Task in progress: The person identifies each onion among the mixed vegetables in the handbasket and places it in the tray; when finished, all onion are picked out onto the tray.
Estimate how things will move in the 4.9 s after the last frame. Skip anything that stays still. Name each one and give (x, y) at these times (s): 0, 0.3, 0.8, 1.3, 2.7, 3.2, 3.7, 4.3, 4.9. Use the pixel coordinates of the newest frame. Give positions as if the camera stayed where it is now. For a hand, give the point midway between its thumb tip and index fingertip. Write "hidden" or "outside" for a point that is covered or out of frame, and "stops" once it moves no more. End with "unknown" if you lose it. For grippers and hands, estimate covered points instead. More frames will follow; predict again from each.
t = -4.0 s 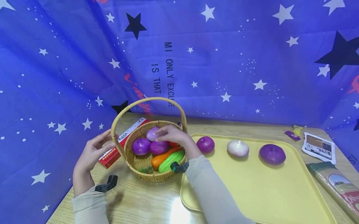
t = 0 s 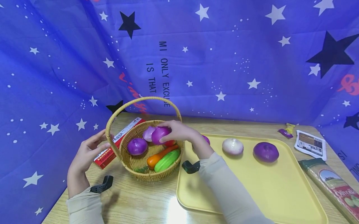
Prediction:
magenta-purple onion: (160, 135) (163, 133) (169, 132) (176, 133) (193, 144) (195, 153) (197, 158) (197, 163) (199, 167)
right hand: (165, 133) (167, 131) (173, 130) (180, 132) (197, 144) (199, 153) (202, 157) (202, 163) (204, 167)

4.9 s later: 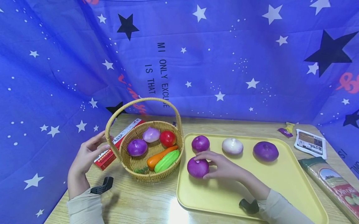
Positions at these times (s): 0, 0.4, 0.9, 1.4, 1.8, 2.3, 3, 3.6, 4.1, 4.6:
magenta-purple onion: (198, 167) (200, 171) (201, 178) (203, 182) (203, 183) (204, 181) (201, 182) stops
right hand: (204, 167) (205, 171) (208, 177) (209, 181) (209, 182) (208, 178) (209, 175) (214, 163) (205, 151) (187, 142)

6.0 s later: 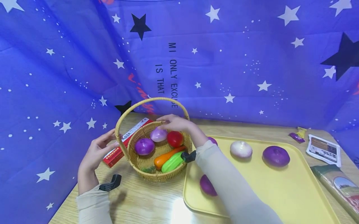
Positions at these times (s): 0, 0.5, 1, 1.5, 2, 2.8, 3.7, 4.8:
pale lavender onion: (158, 135) (158, 135) (158, 135) (157, 137) (157, 139) (156, 136) (158, 127) (174, 137)
right hand: (164, 124) (164, 124) (163, 128) (161, 137) (161, 137) (161, 135) (162, 127) (178, 137)

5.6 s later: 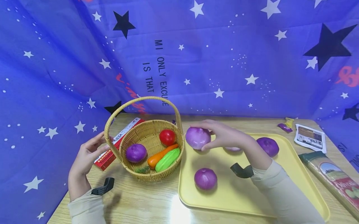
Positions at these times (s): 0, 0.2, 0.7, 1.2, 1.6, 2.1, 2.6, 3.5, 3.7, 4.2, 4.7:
pale lavender onion: (198, 137) (207, 138) (220, 137) (225, 140) (230, 144) (232, 150) (234, 155) (235, 163) (236, 165) (236, 170) (236, 173)
right hand: (202, 137) (210, 138) (224, 138) (229, 141) (232, 144) (234, 150) (236, 154) (238, 163) (237, 164) (238, 168) (239, 173)

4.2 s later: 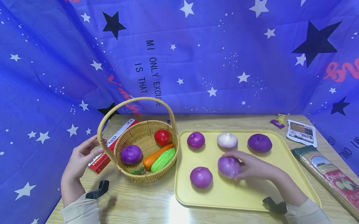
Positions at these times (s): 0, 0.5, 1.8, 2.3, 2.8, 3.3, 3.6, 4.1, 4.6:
right hand: (232, 166) (233, 170) (237, 162) (236, 155) (225, 149) (208, 141) (196, 138) (175, 134) (155, 133)

